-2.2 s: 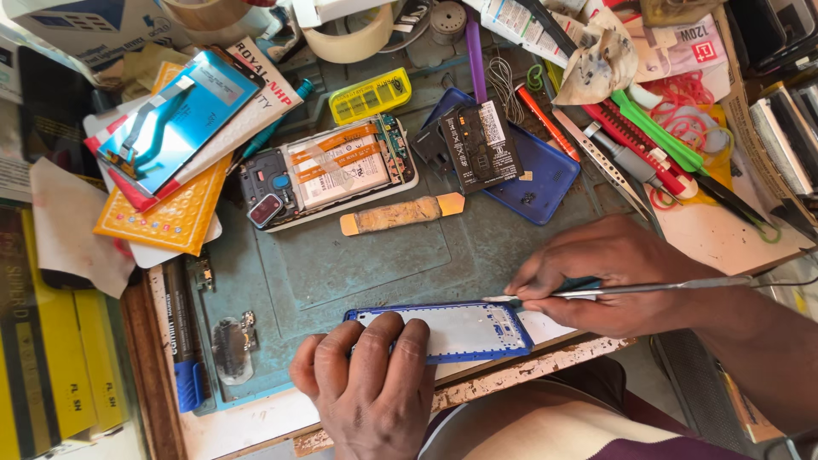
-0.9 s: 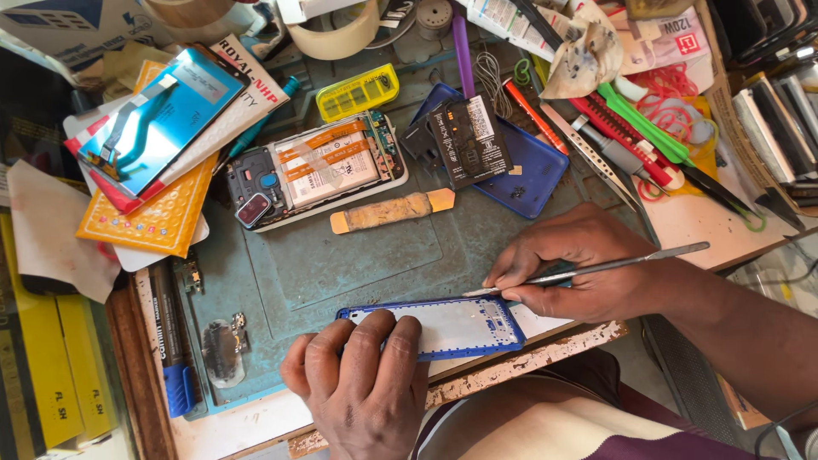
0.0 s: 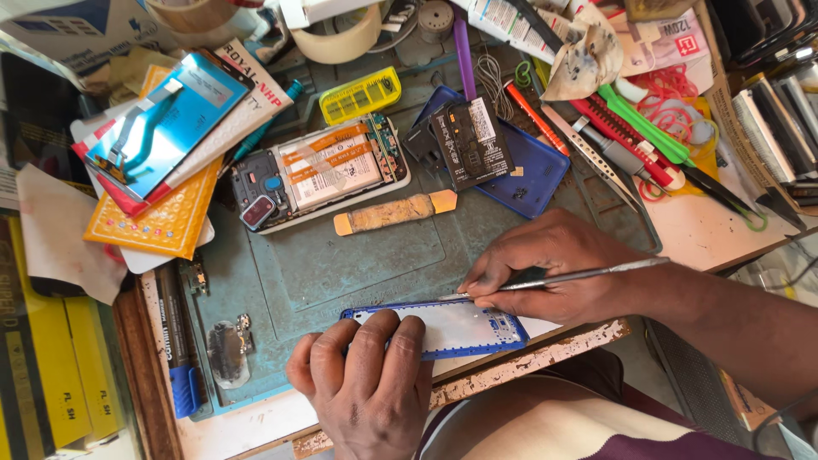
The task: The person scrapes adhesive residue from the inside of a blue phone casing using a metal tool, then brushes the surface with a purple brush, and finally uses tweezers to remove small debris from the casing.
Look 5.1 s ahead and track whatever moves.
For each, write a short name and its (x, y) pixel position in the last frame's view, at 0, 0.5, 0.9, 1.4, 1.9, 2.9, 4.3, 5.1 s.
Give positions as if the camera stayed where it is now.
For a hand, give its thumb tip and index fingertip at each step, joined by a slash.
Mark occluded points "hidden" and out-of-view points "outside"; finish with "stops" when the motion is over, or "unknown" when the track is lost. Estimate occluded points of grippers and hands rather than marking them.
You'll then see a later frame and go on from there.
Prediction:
thin metal scraping tool: (556, 280) (562, 270) (549, 271) (520, 273) (509, 276) (506, 274) (528, 261) (650, 279)
left hand: (423, 348)/(412, 321) (422, 347)/(413, 321) (419, 342)/(413, 319) (418, 336)/(409, 318) (426, 334)/(390, 312) (487, 355)/(371, 344) (487, 352)/(367, 345) (477, 373)/(378, 366)
right hand: (496, 307)/(493, 290) (486, 303)/(490, 291) (475, 306)/(478, 291) (468, 310)/(470, 293) (461, 306)/(464, 292) (456, 307)/(461, 291) (470, 304)/(460, 291) (576, 286)/(571, 268)

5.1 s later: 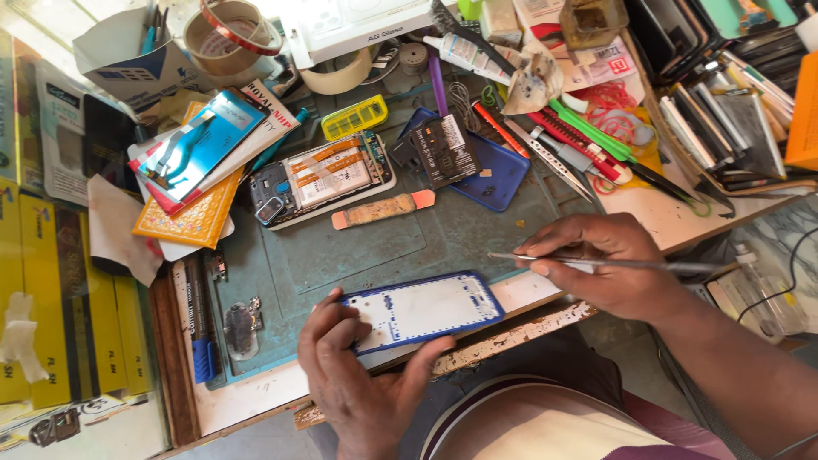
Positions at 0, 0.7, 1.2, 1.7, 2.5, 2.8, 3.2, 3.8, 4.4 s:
blue phone casing with silver plate: (418, 312) (406, 325) (425, 334) (418, 347) (408, 362) (414, 352) (416, 350) (414, 351) (415, 358)
thin metal scraping tool: (603, 262) (642, 306) (622, 317) (547, 331) (533, 297) (539, 287) (545, 285) (516, 283) (535, 274)
left hand: (449, 341)/(362, 327) (429, 354)/(349, 320) (436, 368)/(380, 311) (462, 377)/(355, 315) (476, 367)/(366, 339) (483, 356)/(366, 332) (478, 331)/(376, 318) (474, 325)/(382, 318) (477, 329)/(386, 325)
right hand: (543, 273)/(536, 257) (577, 288)/(578, 267) (566, 298)/(560, 277) (488, 321)/(483, 298) (472, 308)/(471, 294) (476, 300)/(474, 286) (482, 304)/(476, 289) (452, 302)/(453, 289) (469, 300)/(474, 291)

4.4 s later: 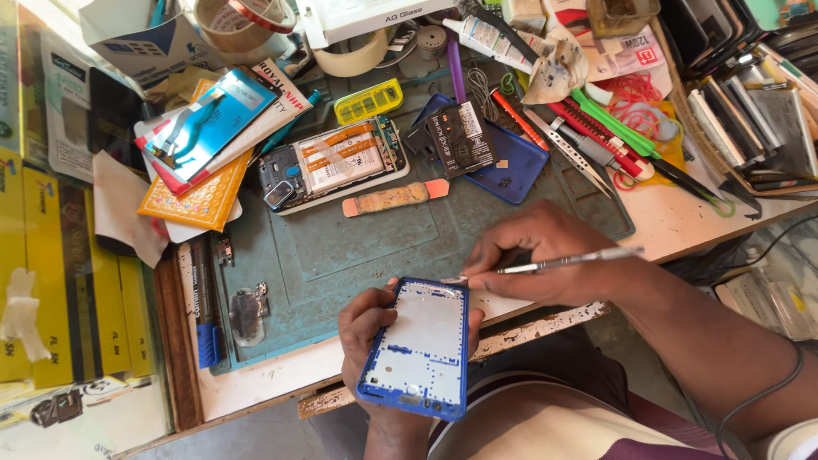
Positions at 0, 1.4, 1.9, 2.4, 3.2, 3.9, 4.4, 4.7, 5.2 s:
thin metal scraping tool: (543, 264) (511, 245) (495, 246) (495, 241) (525, 267) (515, 267) (531, 310) (580, 280) (496, 249)
right hand: (475, 288)/(480, 280) (444, 284)/(451, 275) (437, 280)/(447, 271) (440, 280)/(440, 270) (465, 295)/(460, 280) (459, 283)/(450, 264) (506, 305)/(484, 283) (513, 289)/(504, 274) (441, 278)/(436, 268)

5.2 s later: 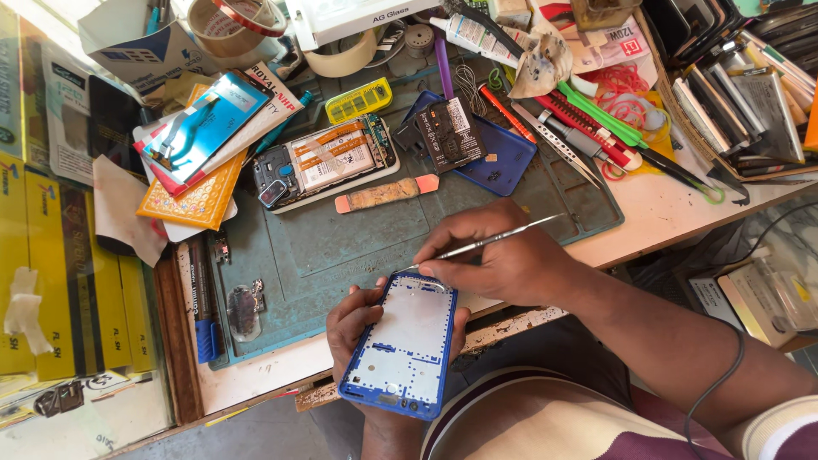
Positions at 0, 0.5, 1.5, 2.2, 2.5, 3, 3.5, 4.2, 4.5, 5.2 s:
blue phone casing with silver plate: (404, 342) (400, 343) (399, 344) (400, 344) (396, 342) (347, 359) (360, 341) (365, 339) (370, 342) (371, 344)
thin metal scraping tool: (483, 243) (480, 248) (424, 219) (435, 223) (466, 218) (528, 246) (516, 255) (516, 264) (515, 265) (523, 286)
left hand: (464, 316)/(380, 307) (464, 317)/(378, 306) (460, 316)/(375, 307) (460, 316)/(378, 307) (457, 318)/(368, 307) (406, 368)/(328, 292) (420, 353)/(340, 289) (413, 346)/(354, 309) (423, 353)/(360, 315) (425, 352)/(359, 315)
right hand: (430, 273)/(425, 263) (426, 280)/(422, 263) (404, 263)/(412, 253) (409, 269)/(409, 262) (420, 267)/(413, 254) (457, 284)/(460, 272) (450, 286)/(451, 273) (455, 293)/(454, 279) (454, 298)/(450, 284) (458, 306)/(462, 293)

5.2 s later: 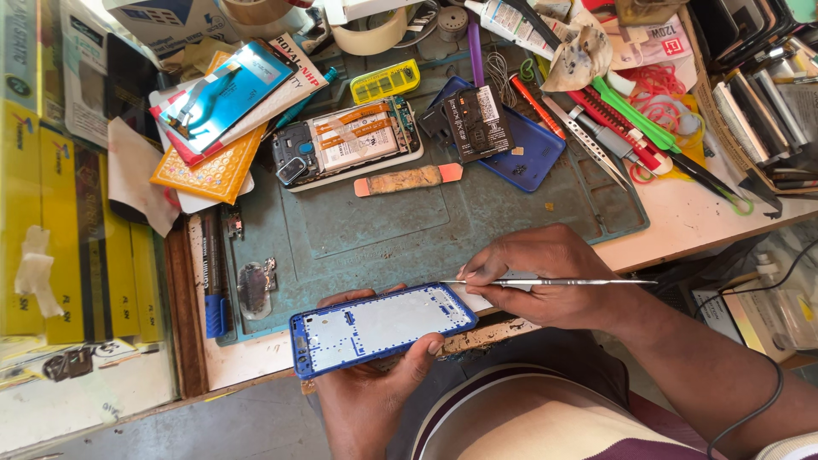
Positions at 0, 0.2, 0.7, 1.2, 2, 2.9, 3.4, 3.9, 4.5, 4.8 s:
blue phone casing with silver plate: (382, 328) (385, 328) (370, 348) (398, 330) (385, 321) (385, 316) stops
thin metal scraping tool: (547, 282) (539, 287) (593, 255) (571, 282) (534, 279) (529, 257) (530, 267) (520, 268) (520, 255) (511, 252)
left hand: (438, 340)/(372, 297) (438, 344)/(374, 298) (435, 349)/(350, 302) (452, 311)/(368, 292) (447, 298)/(348, 280) (445, 289)/(358, 275) (452, 291)/(365, 275) (448, 293)/(357, 279) (448, 292)/(358, 275) (449, 295)/(366, 276)
right hand: (476, 297)/(482, 285) (477, 301)/(477, 285) (517, 257)/(518, 242) (501, 278)/(495, 263) (466, 283)/(466, 268) (454, 270)/(460, 259) (461, 274)/(466, 262) (451, 278)/(455, 263) (456, 274)/(456, 260) (450, 267)/(455, 255)

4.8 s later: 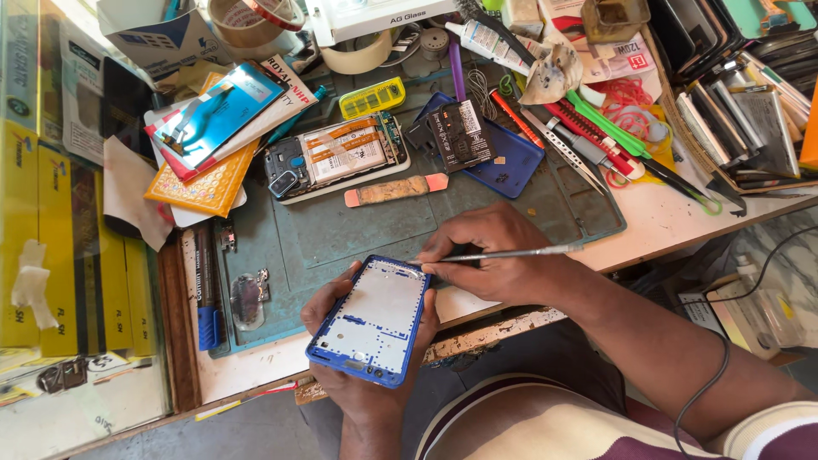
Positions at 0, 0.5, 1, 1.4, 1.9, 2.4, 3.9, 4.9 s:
thin metal scraping tool: (491, 256) (493, 257) (517, 249) (510, 248) (503, 251) (481, 229) (480, 220) (464, 220)
right hand: (434, 273)/(438, 261) (435, 273)/(435, 260) (440, 274)/(447, 260) (439, 273)/(444, 260) (439, 273)/(443, 259) (421, 259)/(414, 248) (425, 266)/(425, 255) (410, 266)/(427, 249)

